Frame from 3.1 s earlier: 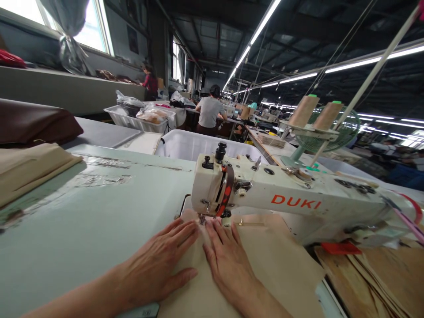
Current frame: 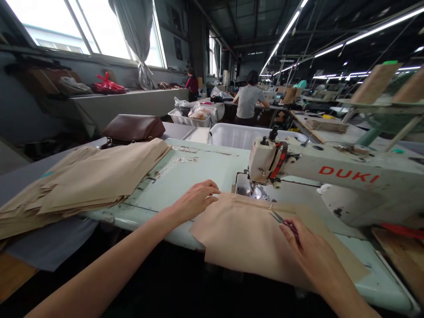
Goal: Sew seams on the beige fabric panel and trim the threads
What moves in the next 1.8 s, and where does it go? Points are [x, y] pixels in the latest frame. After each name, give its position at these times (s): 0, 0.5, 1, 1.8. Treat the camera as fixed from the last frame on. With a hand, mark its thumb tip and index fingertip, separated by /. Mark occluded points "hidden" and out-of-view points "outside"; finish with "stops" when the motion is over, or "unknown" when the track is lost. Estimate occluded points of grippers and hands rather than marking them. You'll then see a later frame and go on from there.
beige fabric panel with zipper: [262, 240] [258, 238] [258, 238] [273, 247]
small thread snips: [284, 223] [270, 224] [269, 223] [241, 210]
left hand: [215, 198]/[221, 197] [217, 190]/[222, 191] [222, 189]/[228, 194] [227, 203]/[230, 208]
right hand: [280, 226]/[280, 227] [270, 226]/[272, 230] [269, 225]/[271, 229] [243, 214]/[245, 212]

